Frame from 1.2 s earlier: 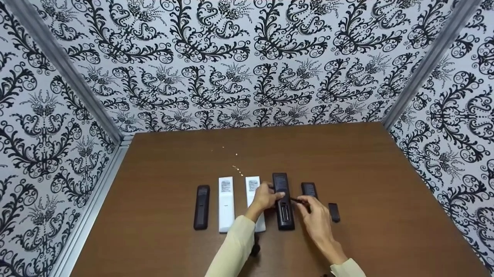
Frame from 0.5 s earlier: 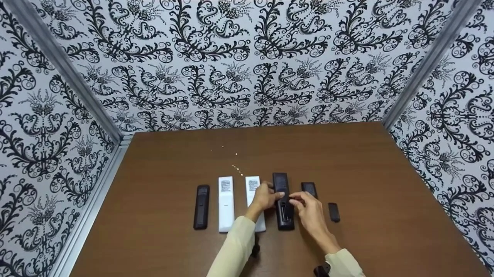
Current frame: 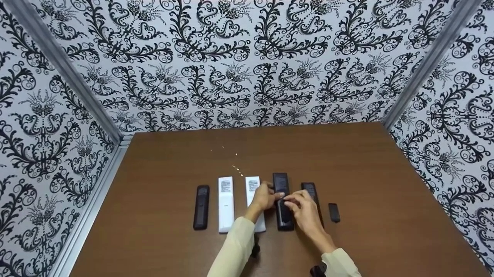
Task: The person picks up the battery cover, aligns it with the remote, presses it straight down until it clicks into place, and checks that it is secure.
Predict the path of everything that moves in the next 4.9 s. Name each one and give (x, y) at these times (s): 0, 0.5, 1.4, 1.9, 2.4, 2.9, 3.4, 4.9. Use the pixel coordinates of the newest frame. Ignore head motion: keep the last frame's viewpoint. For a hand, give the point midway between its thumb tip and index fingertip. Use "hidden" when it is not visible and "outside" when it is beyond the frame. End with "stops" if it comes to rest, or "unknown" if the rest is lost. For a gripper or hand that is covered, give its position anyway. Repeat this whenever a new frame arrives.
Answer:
left hand: (280, 193) (280, 193) (280, 192) (279, 192) (279, 193) (279, 193) (279, 193) (290, 193)
right hand: (287, 203) (286, 204) (287, 203) (286, 204) (286, 206) (286, 207) (288, 202) (310, 206)

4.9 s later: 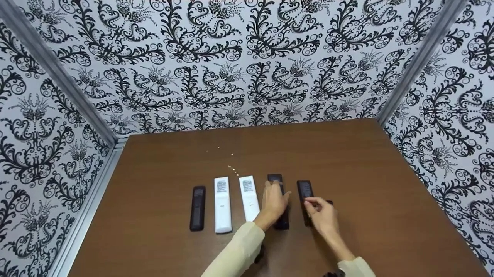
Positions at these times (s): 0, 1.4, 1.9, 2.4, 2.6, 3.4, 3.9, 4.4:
black battery cover: (330, 204) (329, 208) (330, 207) (327, 207) (327, 206) (326, 202) (326, 200) (314, 204)
left hand: (286, 191) (309, 195) stops
right hand: (306, 204) (331, 217) (330, 218) (329, 213) (330, 214) (327, 208) (323, 200) (317, 198)

